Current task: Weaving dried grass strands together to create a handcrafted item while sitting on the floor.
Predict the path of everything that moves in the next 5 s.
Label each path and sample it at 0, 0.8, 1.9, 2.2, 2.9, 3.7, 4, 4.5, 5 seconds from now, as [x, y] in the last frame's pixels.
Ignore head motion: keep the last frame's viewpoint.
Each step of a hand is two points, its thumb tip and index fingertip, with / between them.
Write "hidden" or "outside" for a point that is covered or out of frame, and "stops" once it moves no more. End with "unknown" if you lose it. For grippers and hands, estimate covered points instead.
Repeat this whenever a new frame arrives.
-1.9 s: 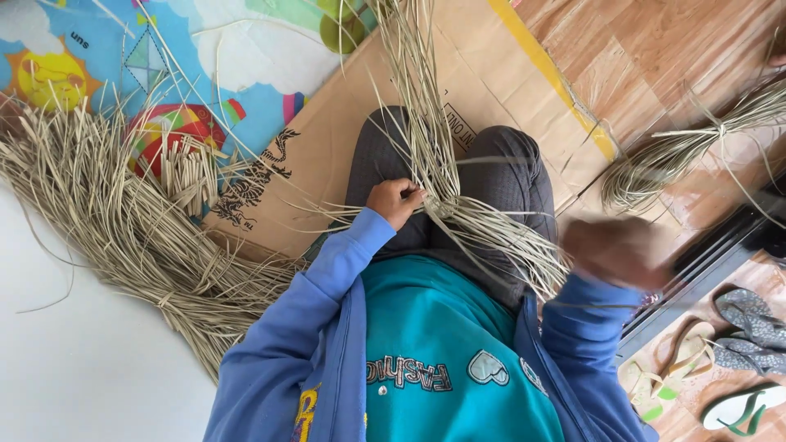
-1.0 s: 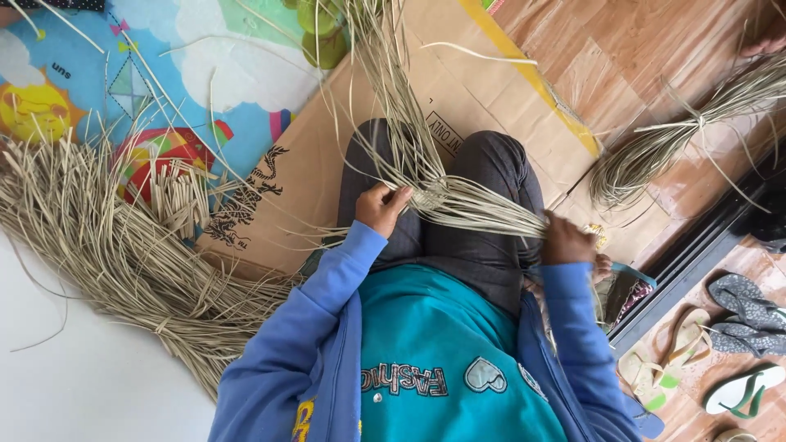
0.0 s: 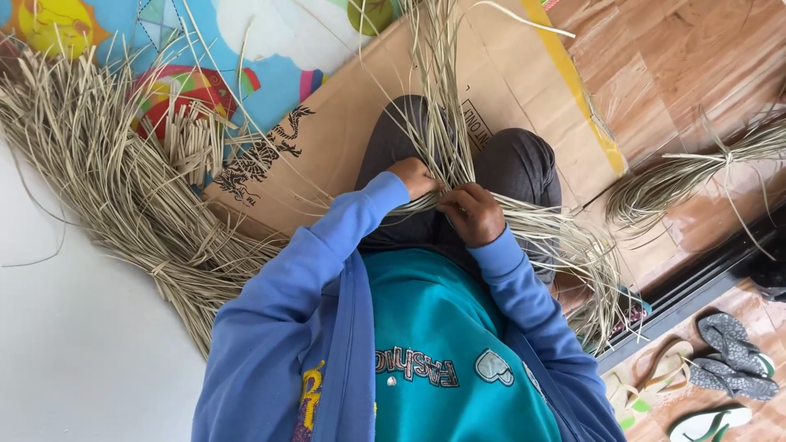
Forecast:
partly woven bunch of dried grass strands: [453, 190] [452, 191] [447, 187] [447, 187] [450, 195] [471, 207] [475, 220] [472, 225] [487, 231]
left hand: [441, 179]/[423, 192] [408, 186]/[415, 189] [436, 191]/[423, 198] [425, 197]/[421, 195] [424, 190]/[426, 191] [435, 202]/[433, 190] [460, 181]/[429, 205] [472, 213]/[460, 210] [473, 228]/[474, 222]
right hand: [441, 203]/[443, 200] [454, 197]/[445, 193] [425, 176]/[428, 185] [436, 171]/[435, 174] [442, 210]/[448, 212] [568, 343]/[625, 342] [475, 247]/[531, 180] [556, 255]/[558, 245] [674, 335]/[730, 322]

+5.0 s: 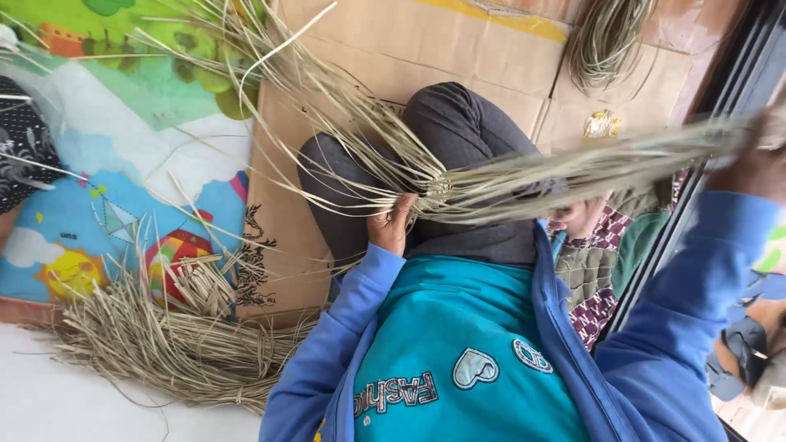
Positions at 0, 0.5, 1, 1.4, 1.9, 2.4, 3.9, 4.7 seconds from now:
partly woven bunch of dried grass strands: [434, 190] [441, 186] [441, 186] [437, 176] [422, 175] [429, 176] [433, 173] [433, 183]
left hand: [410, 201]/[411, 194] [431, 206]/[424, 196] [442, 207]/[433, 194] [436, 193]/[430, 191] [399, 171]/[402, 169] [206, 226]/[222, 215] [402, 197]/[397, 198] [409, 200]/[406, 202]
right hand: [721, 154]/[770, 104] [448, 212]/[440, 208] [448, 198]/[451, 195] [369, 244]/[376, 247] [403, 212]/[404, 184] [419, 204]/[413, 183] [423, 198]/[410, 184] [437, 210]/[424, 206]

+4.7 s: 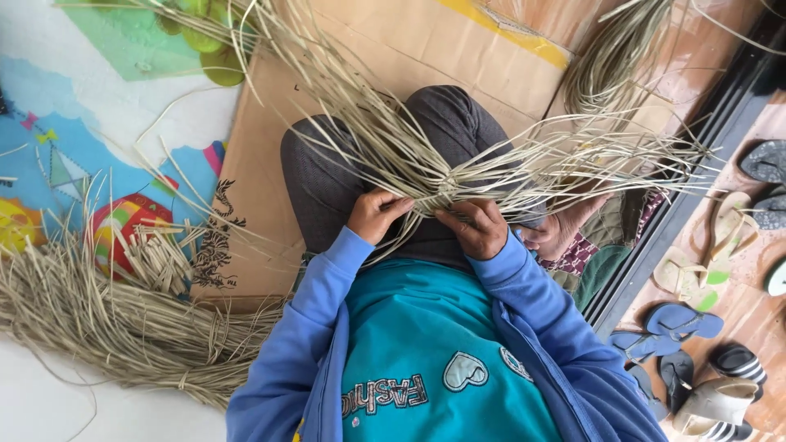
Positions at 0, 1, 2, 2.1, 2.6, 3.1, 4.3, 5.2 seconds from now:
left hand: [416, 204]/[411, 205] [415, 209]/[413, 211] [426, 215]/[417, 212] [428, 215]/[418, 212] [424, 216]/[418, 210] [425, 217]/[419, 213] [424, 216]/[417, 214] [422, 209]/[416, 207]
right hand: [447, 219]/[435, 213] [452, 202]/[452, 194] [453, 202]/[448, 196] [453, 201]/[447, 195] [450, 200]/[449, 193] [446, 199]/[448, 193] [452, 194]/[440, 199] [451, 195]/[425, 198]

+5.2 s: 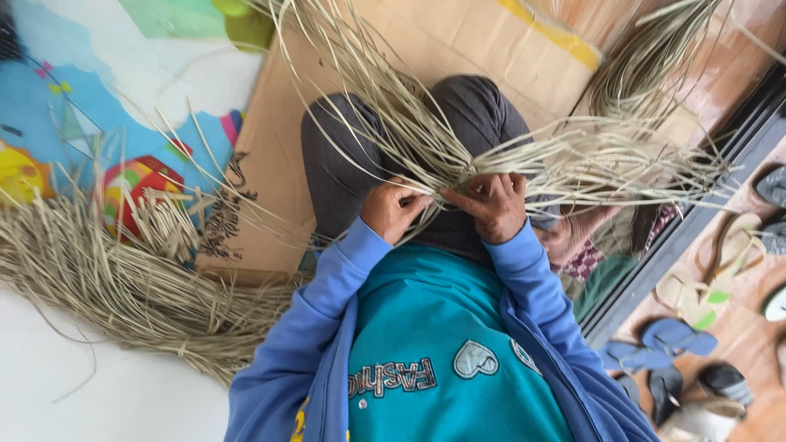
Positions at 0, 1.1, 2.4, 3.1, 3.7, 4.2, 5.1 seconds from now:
right hand: [465, 189]/[439, 189] [444, 224]/[444, 224] [450, 209]/[455, 206] [441, 190]/[455, 197] [426, 187]/[431, 190] [449, 217]/[455, 215] [450, 205]/[450, 201]

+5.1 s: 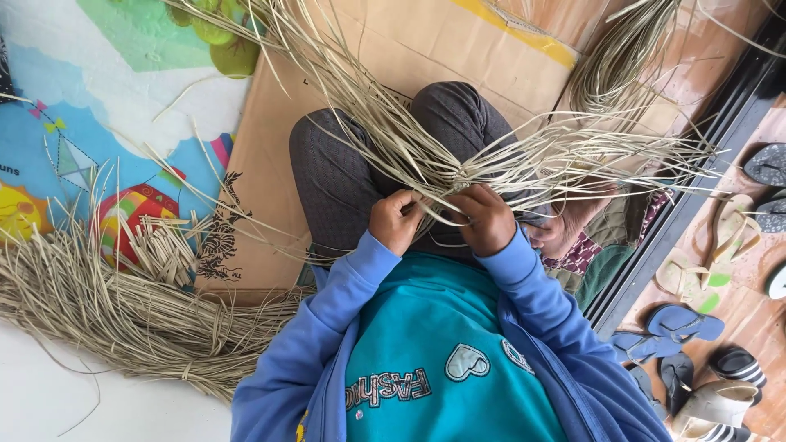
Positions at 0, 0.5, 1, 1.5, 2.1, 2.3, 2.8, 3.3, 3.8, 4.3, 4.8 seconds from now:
right hand: [446, 205]/[446, 200] [445, 203]/[460, 208] [439, 208]/[454, 205] [441, 190]/[448, 193] [422, 194]/[426, 182] [423, 198]/[422, 186] [439, 212]/[453, 212] [448, 239]/[452, 234] [451, 202]/[474, 210] [448, 199]/[458, 197] [449, 209]/[464, 211]

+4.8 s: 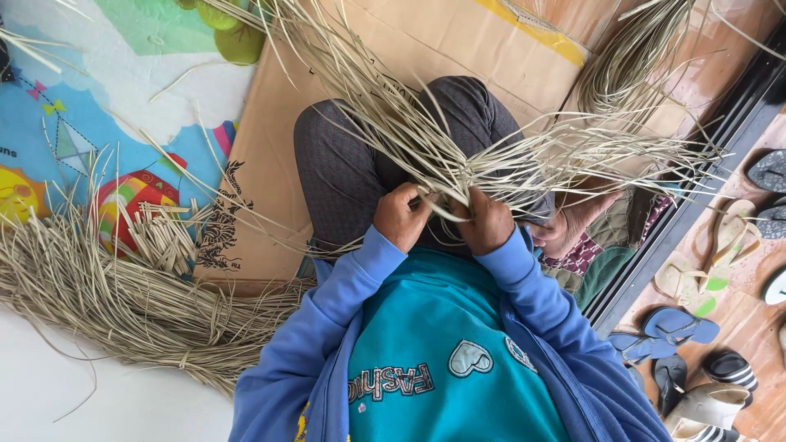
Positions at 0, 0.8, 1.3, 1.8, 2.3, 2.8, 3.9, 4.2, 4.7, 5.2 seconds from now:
right hand: [450, 206]/[465, 208] [443, 189]/[448, 188] [469, 183]/[457, 181] [436, 195]/[442, 184] [442, 217]/[442, 214] [450, 202]/[459, 199] [442, 185]/[451, 184] [448, 207]/[452, 190] [466, 168]/[450, 167] [449, 200]/[460, 188]

